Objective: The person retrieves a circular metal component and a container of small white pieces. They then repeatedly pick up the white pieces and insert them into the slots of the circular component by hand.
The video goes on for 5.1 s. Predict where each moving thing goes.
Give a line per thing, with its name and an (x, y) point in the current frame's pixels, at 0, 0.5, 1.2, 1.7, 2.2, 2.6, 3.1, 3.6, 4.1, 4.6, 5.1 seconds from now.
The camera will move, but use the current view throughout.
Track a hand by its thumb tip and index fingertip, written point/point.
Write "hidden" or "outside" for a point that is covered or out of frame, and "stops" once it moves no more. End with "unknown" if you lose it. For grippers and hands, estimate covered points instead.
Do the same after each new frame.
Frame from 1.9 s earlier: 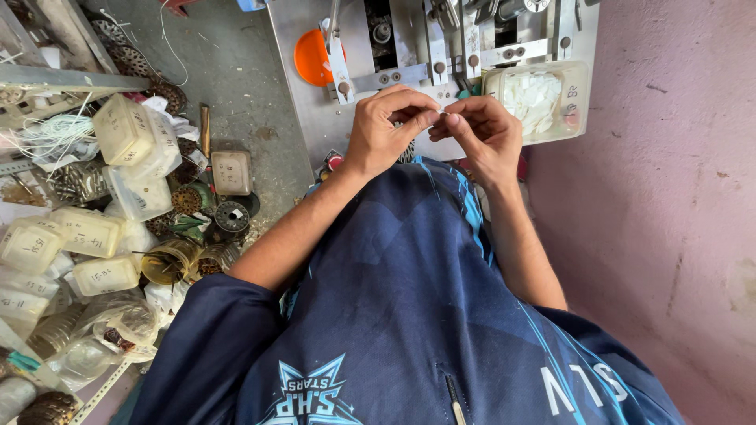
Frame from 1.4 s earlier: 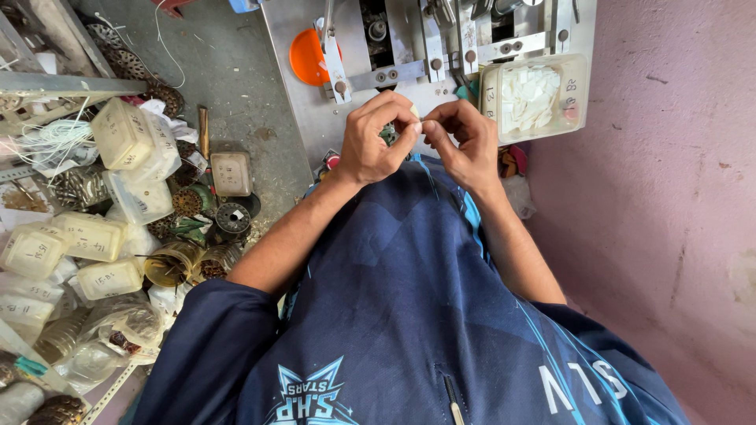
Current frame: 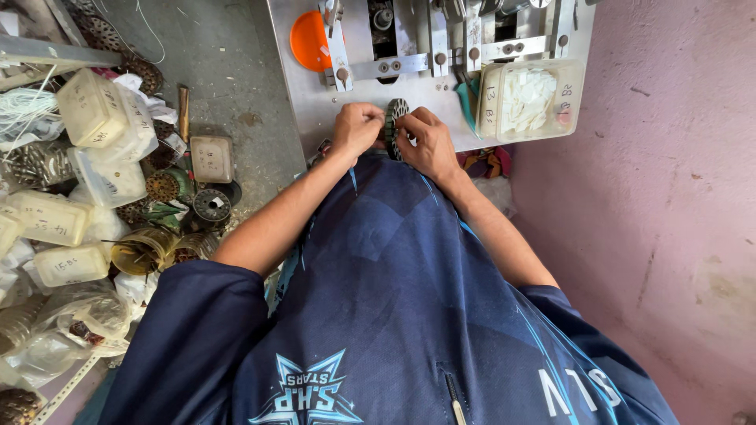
round slotted metal stator: (396, 126) (394, 129) (395, 131) (396, 130) (396, 134) (396, 136) (398, 132) (399, 131) (408, 142) stops
small white insulation piece: hidden hidden hidden hidden hidden hidden hidden hidden hidden (480, 121) (445, 132)
left hand: (386, 114)/(388, 120) (390, 116)/(389, 116) (388, 120)/(389, 117) (382, 132)/(388, 115) (384, 134)/(388, 119) (385, 131)/(388, 121) (384, 131)/(388, 121) (376, 117)/(382, 114) (396, 109)/(395, 104) (458, 129)/(473, 111) (442, 132)/(439, 125)
right hand: (403, 133)/(399, 125) (401, 131)/(398, 125) (405, 131)/(406, 128) (404, 132)/(404, 129) (404, 134)/(404, 131) (404, 134)/(405, 134) (405, 135)/(405, 133) (511, 96)/(522, 83) (524, 98)/(526, 93) (491, 119)/(490, 119) (454, 135)/(450, 128)

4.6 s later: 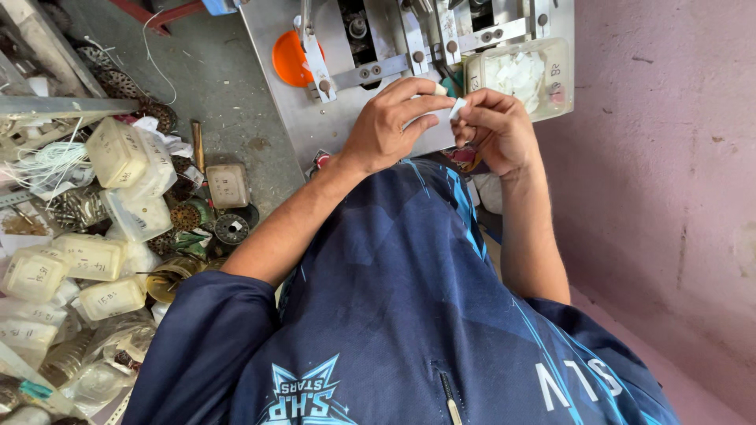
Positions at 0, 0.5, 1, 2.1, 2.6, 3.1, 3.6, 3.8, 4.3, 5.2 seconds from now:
round slotted metal stator: (388, 140) (388, 140) (388, 140) (385, 135) (384, 125) (378, 124) (375, 126) (372, 126) (364, 128) (368, 139)
small white insulation piece: (457, 109) (421, 125) (412, 120) (400, 123) (386, 123) (386, 123) hidden hidden hidden hidden
left hand: (434, 120)/(444, 100) (417, 126)/(412, 119) (408, 118)/(403, 113) (385, 113)/(372, 118) (381, 121)/(381, 122) (381, 120)/(379, 118) (374, 125)/(378, 118) (374, 131)/(379, 119) (377, 130)/(379, 120) (371, 118)/(370, 113)
right hand: (471, 106)/(470, 106) (432, 127)/(428, 120) (420, 121)/(421, 116) (402, 126)/(400, 116) (395, 128)/(390, 122) (394, 129)/(392, 116) (395, 127)/(395, 122) (392, 128)/(392, 122) (392, 129)/(390, 123) (496, 83)/(498, 78)

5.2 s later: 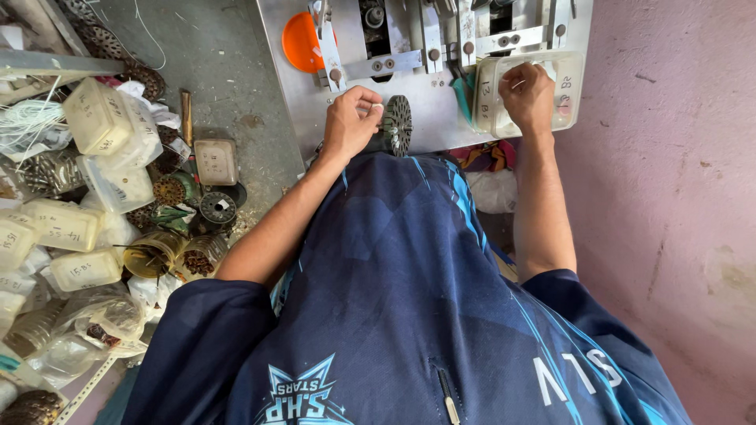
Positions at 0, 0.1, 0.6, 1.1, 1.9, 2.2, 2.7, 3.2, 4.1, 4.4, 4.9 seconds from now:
small white insulation piece: hidden hidden (517, 79) (438, 108) (416, 117) (412, 111) (398, 117) (399, 117) hidden hidden hidden
left hand: (379, 108)/(378, 102) (380, 105)/(378, 100) (422, 105)/(420, 88) (433, 111)/(432, 103) (410, 119)/(406, 116) (396, 110)/(385, 99) (393, 114)/(390, 112) (397, 114)/(393, 110) (384, 123)/(388, 114) (384, 128)/(388, 119) (389, 126)/(389, 121)
right hand: (505, 85)/(508, 80) (503, 89)/(506, 82) (509, 82)/(515, 81) (446, 108)/(448, 104) (419, 117)/(423, 109) (412, 117)/(416, 105) (403, 124)/(403, 116) (402, 122)/(404, 116) (402, 125)/(402, 122) stops

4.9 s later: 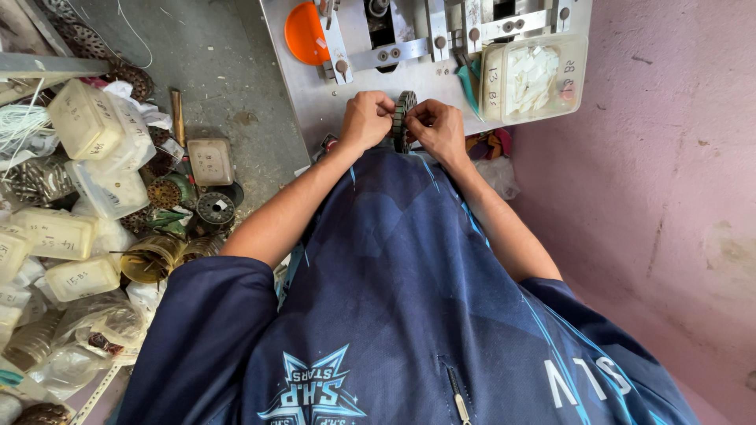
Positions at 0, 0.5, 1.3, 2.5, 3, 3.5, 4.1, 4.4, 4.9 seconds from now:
small white insulation piece: hidden hidden hidden (423, 126) (425, 105) (400, 115) (398, 113) (398, 118) hidden
left hand: (393, 117)/(393, 112) (386, 109)/(390, 107) (405, 106)/(392, 104) (418, 125)/(414, 124) (408, 103)/(398, 92) (395, 112)/(388, 110) (394, 112)/(390, 109) (391, 113)/(388, 106) (382, 119)/(386, 107)
right hand: (409, 118)/(410, 118) (467, 81)/(466, 75) (521, 61)/(531, 54) (427, 123)/(430, 124) (427, 114)/(431, 100) (405, 120)/(407, 111) (404, 119)/(403, 112) (405, 122)/(410, 107) (403, 121)/(403, 117)

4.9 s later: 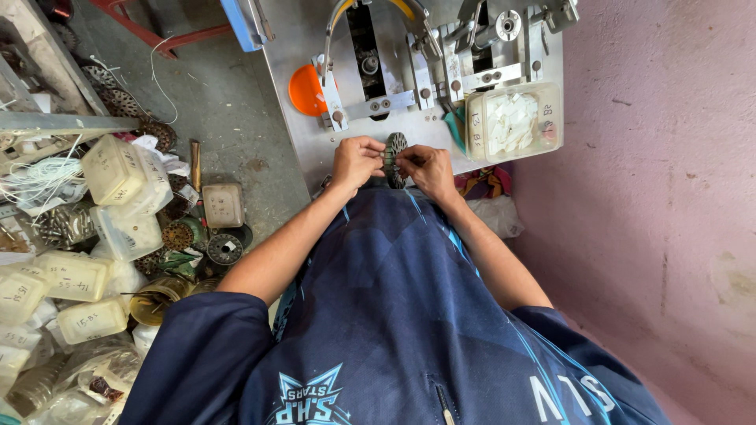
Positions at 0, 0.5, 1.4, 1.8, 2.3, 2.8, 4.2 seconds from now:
round slotted metal stator: (396, 159) (395, 162) (418, 175) (418, 175) (418, 175) (418, 175) (405, 151)
small white insulation piece: hidden hidden hidden (437, 141) (431, 144) (423, 151) (395, 149)
left hand: (381, 159)/(384, 148) (382, 164)/(385, 150) (389, 138)/(385, 134) (428, 141)/(426, 137) (427, 143)/(424, 139) (418, 145)/(416, 144) (388, 146)/(391, 137)
right hand: (400, 160)/(399, 157) (411, 154)/(411, 151) (506, 108)/(507, 100) (447, 140)/(449, 128) (438, 139)/(441, 141) (427, 147)/(431, 149) (405, 154)/(404, 148)

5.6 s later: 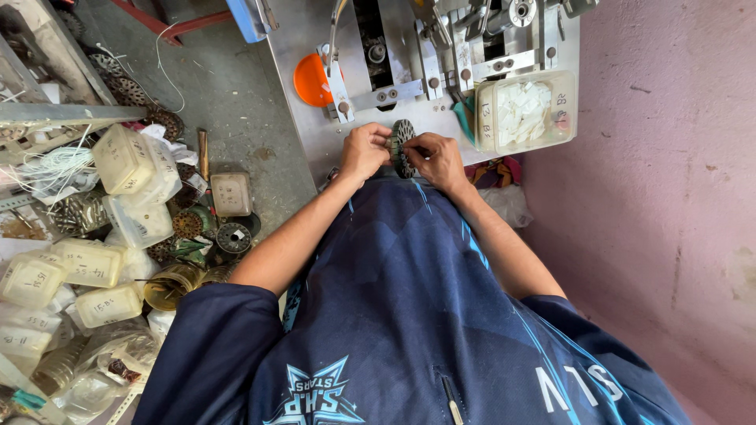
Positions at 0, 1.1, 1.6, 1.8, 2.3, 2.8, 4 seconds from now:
round slotted metal stator: (403, 148) (416, 158) (416, 158) (416, 158) (416, 158) (416, 158) (402, 151)
small white insulation piece: hidden hidden (493, 120) (459, 137) (444, 131) (428, 134) (403, 138)
left hand: (387, 153)/(391, 133) (387, 128)/(387, 117) (441, 137)/(440, 121) (456, 141)/(453, 132) (439, 135)/(438, 127) (423, 139)/(419, 139) (399, 139)/(394, 136)
right hand: (406, 150)/(405, 144) (504, 118)/(515, 118) (491, 122)/(499, 120) (461, 141)/(469, 136) (452, 131)/(453, 128) (430, 139)/(430, 131) (406, 149)/(406, 142)

